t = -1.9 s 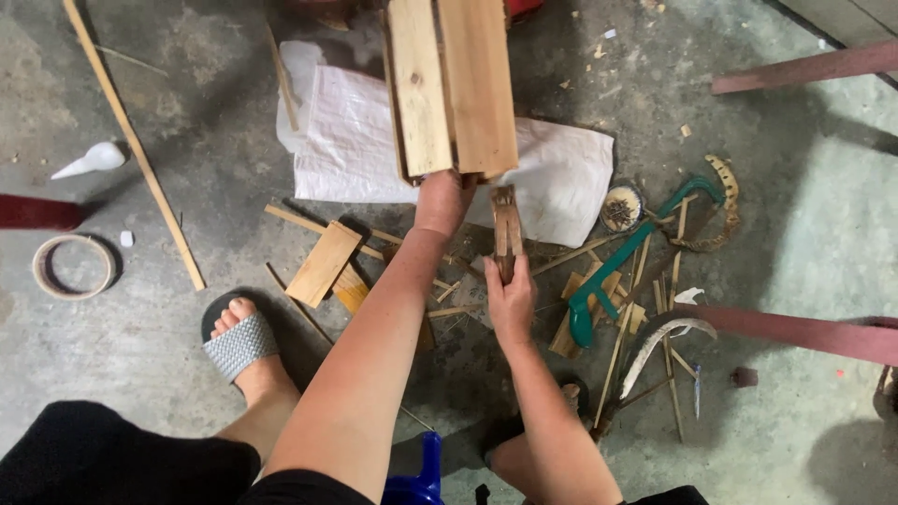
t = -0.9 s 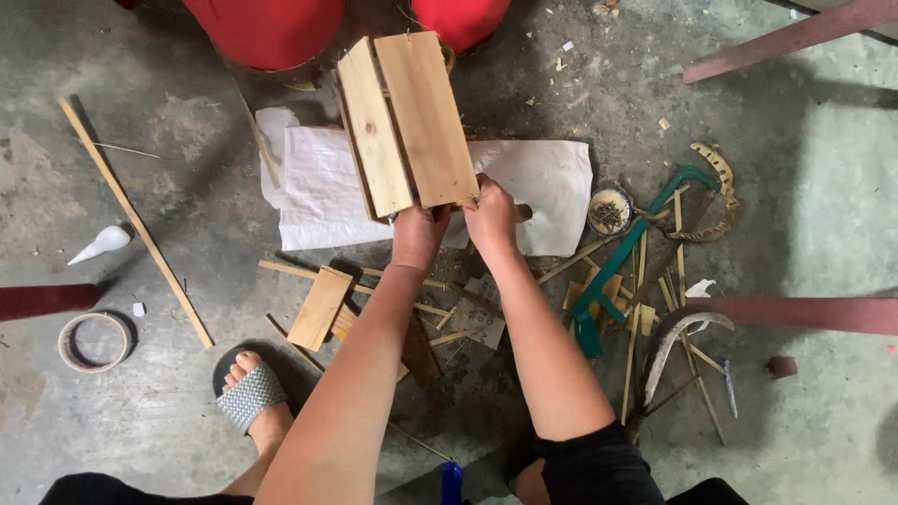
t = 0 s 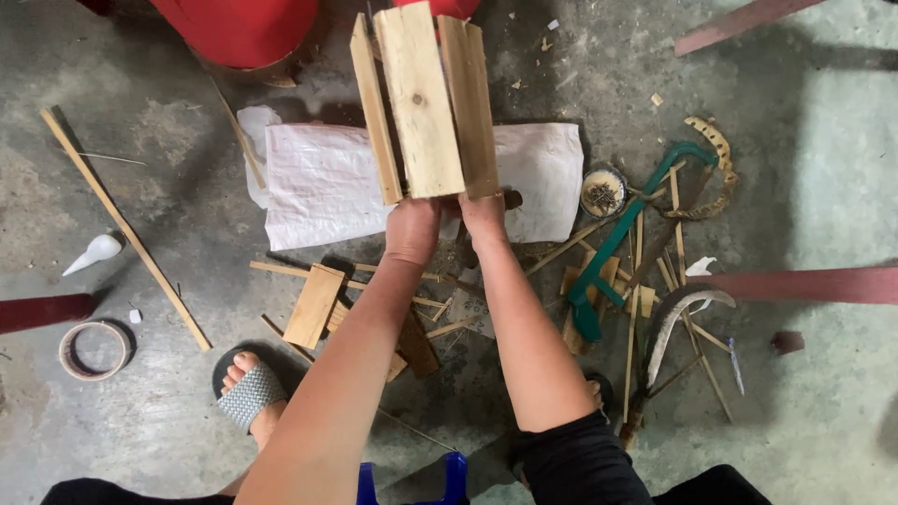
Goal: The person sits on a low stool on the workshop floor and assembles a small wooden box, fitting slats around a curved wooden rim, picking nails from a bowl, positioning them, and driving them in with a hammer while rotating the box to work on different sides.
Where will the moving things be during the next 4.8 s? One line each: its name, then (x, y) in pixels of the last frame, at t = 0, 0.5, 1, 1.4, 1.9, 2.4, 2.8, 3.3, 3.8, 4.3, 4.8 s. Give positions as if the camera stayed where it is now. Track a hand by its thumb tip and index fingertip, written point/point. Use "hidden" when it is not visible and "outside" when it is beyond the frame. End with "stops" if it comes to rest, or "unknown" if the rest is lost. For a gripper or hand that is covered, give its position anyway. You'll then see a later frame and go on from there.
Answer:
slatted wooden box frame: (425, 105) (410, 108) (400, 110) (403, 109) (406, 107) (415, 104) (419, 107) (416, 104) (401, 105) stops
rusty claw hammer: (511, 201) (511, 201) (511, 201) (496, 233) (471, 247) (468, 233) (471, 235) (466, 227) (471, 223) (495, 236) (496, 230)
left hand: (427, 211)/(429, 220) (429, 200)/(423, 213) (433, 203)/(424, 217) (432, 205)/(423, 217) (435, 202)/(425, 211) (439, 199)/(430, 207) (435, 201)/(433, 210) (427, 200)/(430, 207) (428, 198)/(430, 204) (435, 196)/(426, 202) (436, 195)/(423, 198)
right hand: (462, 195)/(464, 189) (449, 183)/(455, 176) (442, 202)/(459, 189) (494, 261)/(512, 238) (448, 271)/(475, 244) (444, 250)/(468, 230) (447, 253)/(471, 236) (439, 245)/(463, 233) (449, 248)/(470, 239) (467, 256)/(476, 260) (484, 248)/(506, 238)

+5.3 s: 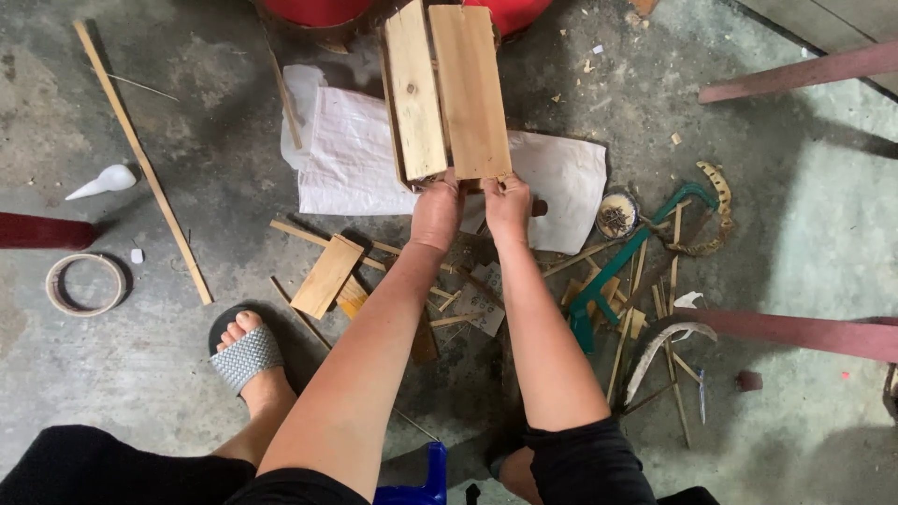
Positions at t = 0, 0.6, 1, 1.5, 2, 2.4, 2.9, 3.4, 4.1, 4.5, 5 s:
slatted wooden box frame: (446, 95) (461, 89) (465, 90) stops
rusty claw hammer: (537, 208) (537, 208) (537, 208) (537, 208) (537, 208) (513, 239) (527, 242) (499, 214) (510, 216) (501, 217) (501, 209)
left hand: (468, 188)/(454, 182) (447, 201)/(412, 173) (458, 179)/(453, 186) (454, 183)/(453, 193) (453, 182)/(450, 194) (453, 184)/(449, 193) (452, 184)/(449, 195) (456, 183)/(450, 193) stops
right hand: (488, 175)/(487, 174) (482, 169)/(486, 161) (484, 171)/(487, 162) (483, 173)/(484, 162) (484, 172)/(488, 162) (502, 264)/(528, 246) (501, 265)/(509, 263) (478, 234)/(498, 223) (483, 234)/(508, 221) (485, 243)/(511, 221) (482, 234)/(504, 221)

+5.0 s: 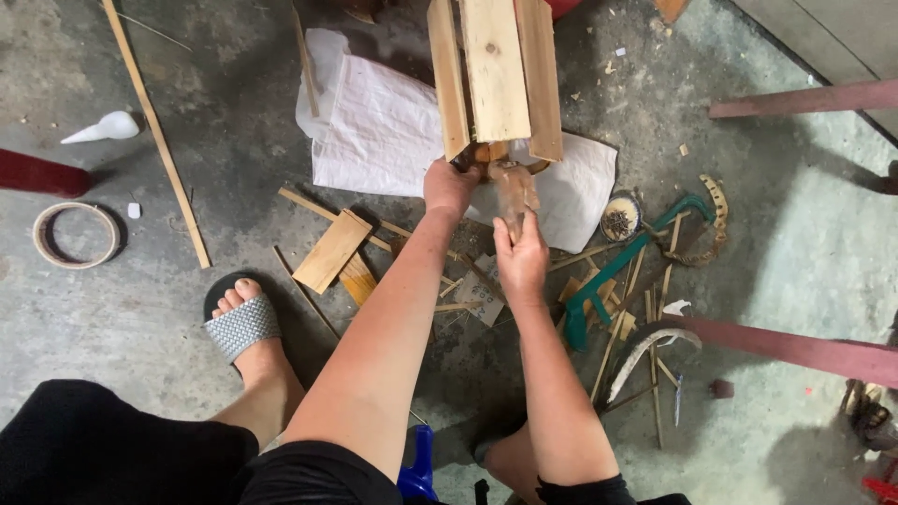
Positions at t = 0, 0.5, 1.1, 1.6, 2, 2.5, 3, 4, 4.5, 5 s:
slatted wooden box frame: (495, 79) (498, 85) (499, 90) (498, 89) (499, 88) (501, 91) (500, 87) (490, 90) (681, 182) (771, 385)
rusty claw hammer: (515, 199) (527, 199) (510, 184) (511, 187) (521, 197) (527, 206) (519, 198) (510, 253) hidden hidden
left hand: (475, 171)/(467, 177) (478, 170)/(468, 178) (480, 171)/(468, 168) (478, 172)/(467, 167) (481, 170)/(469, 164) (480, 171)/(468, 163) (480, 172)/(469, 165) (499, 194)/(501, 210) (615, 352)/(579, 344) (652, 482)/(665, 393)
right hand: (496, 222)/(518, 211) (508, 218)/(534, 209) (500, 204)/(525, 185) (502, 216)/(527, 197) (503, 218)/(533, 202) (504, 225)/(530, 213) (498, 221)/(518, 215) (503, 281)/(518, 266) outside/(845, 319) (761, 482)/(854, 346)

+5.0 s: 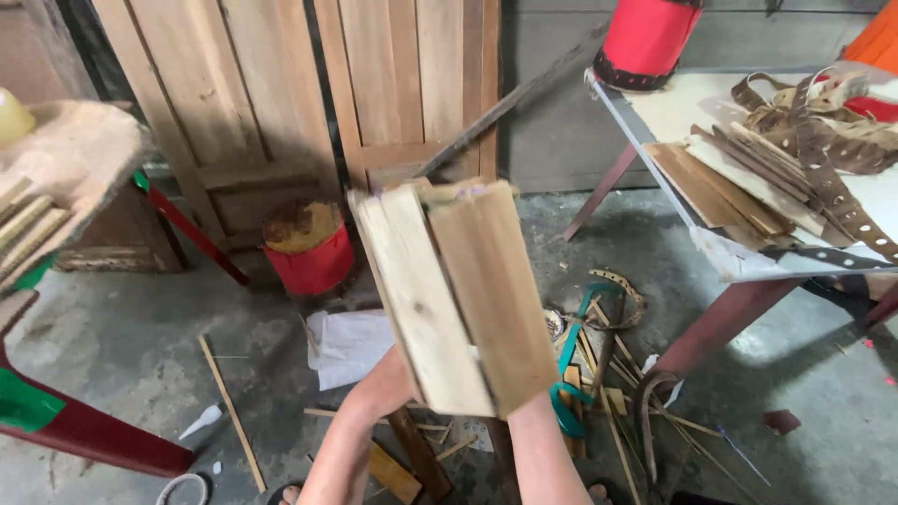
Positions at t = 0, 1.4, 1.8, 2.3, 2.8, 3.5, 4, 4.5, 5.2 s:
slatted wooden box frame: (452, 295) (398, 347) (381, 342) (363, 374) (375, 339) (384, 313) (388, 305) (381, 332) (363, 345)
left hand: (444, 364)/(444, 331) (321, 317)/(319, 301) (272, 300)/(311, 299) (293, 307)/(313, 349) (293, 310)/(310, 338) (300, 320)/(330, 336) (314, 337)/(328, 327) (289, 339)/(319, 354) (281, 330)/(301, 344)
right hand: (460, 326)/(490, 270) (455, 338)/(461, 308) (447, 342)/(432, 328) (413, 376)/(391, 361) (441, 361)/(477, 294) (453, 340)/(444, 336) (443, 346)/(436, 353) (430, 374)/(429, 371) (409, 401)/(401, 383)

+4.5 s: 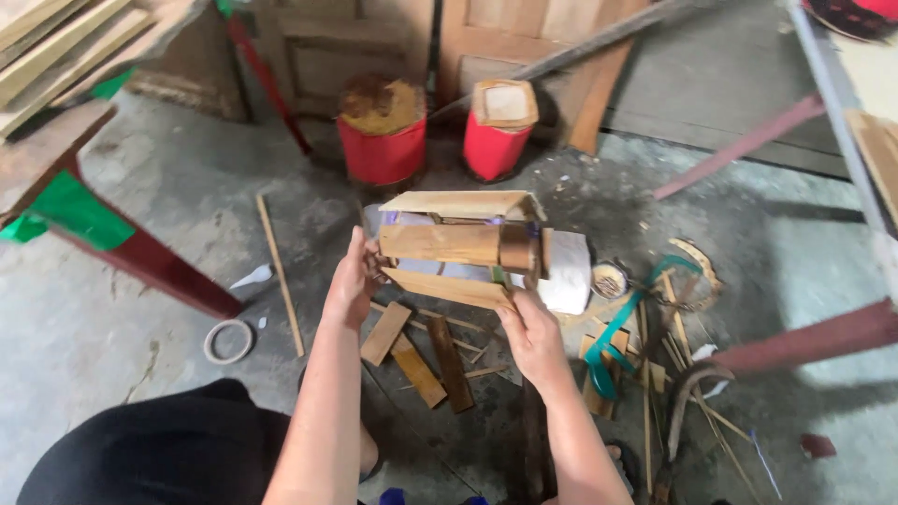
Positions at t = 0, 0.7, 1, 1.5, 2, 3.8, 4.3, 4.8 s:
slatted wooden box frame: (456, 248) (435, 257) (442, 263) (485, 297) (461, 311) hidden hidden (445, 307)
pale yellowish wooden slat: (63, 45) (63, 45) (63, 45) (63, 45) (63, 45) (67, 45) (90, 50) (97, 48)
left hand: (358, 229)/(384, 252) (352, 217)/(367, 237) (367, 237)/(386, 256) (347, 276)/(347, 279) (368, 181)/(370, 166) outside (62, 110)/(46, 84) outside
right hand: (502, 306)/(499, 303) (473, 327)/(469, 307) (468, 330)/(467, 313) (489, 330)/(490, 320) (468, 335)/(467, 330) unknown

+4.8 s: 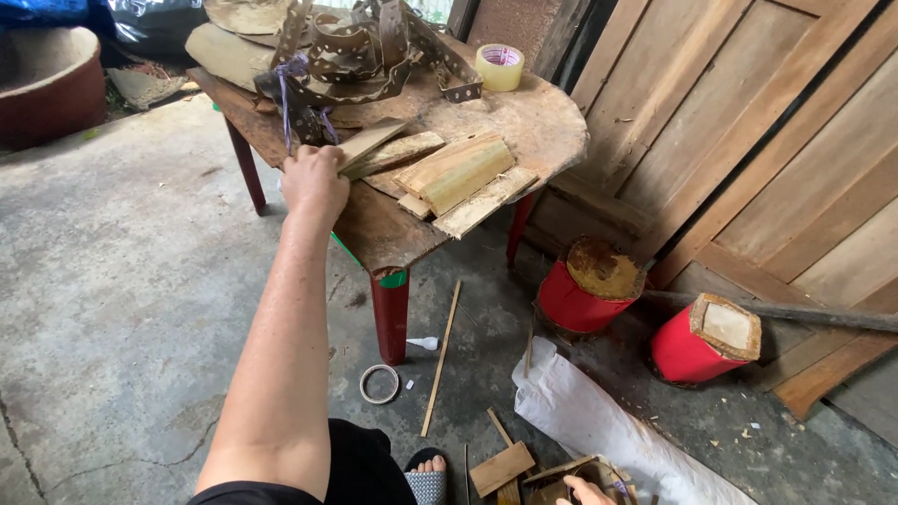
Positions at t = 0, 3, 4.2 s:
slatted wooden box frame: (575, 485) hidden (587, 504)
flat wooden slat: (362, 144) outside outside
left hand: (341, 180)/(344, 157) outside/(588, 475) (541, 444)/(523, 441)
right hand: (555, 497)/(562, 476) outside outside

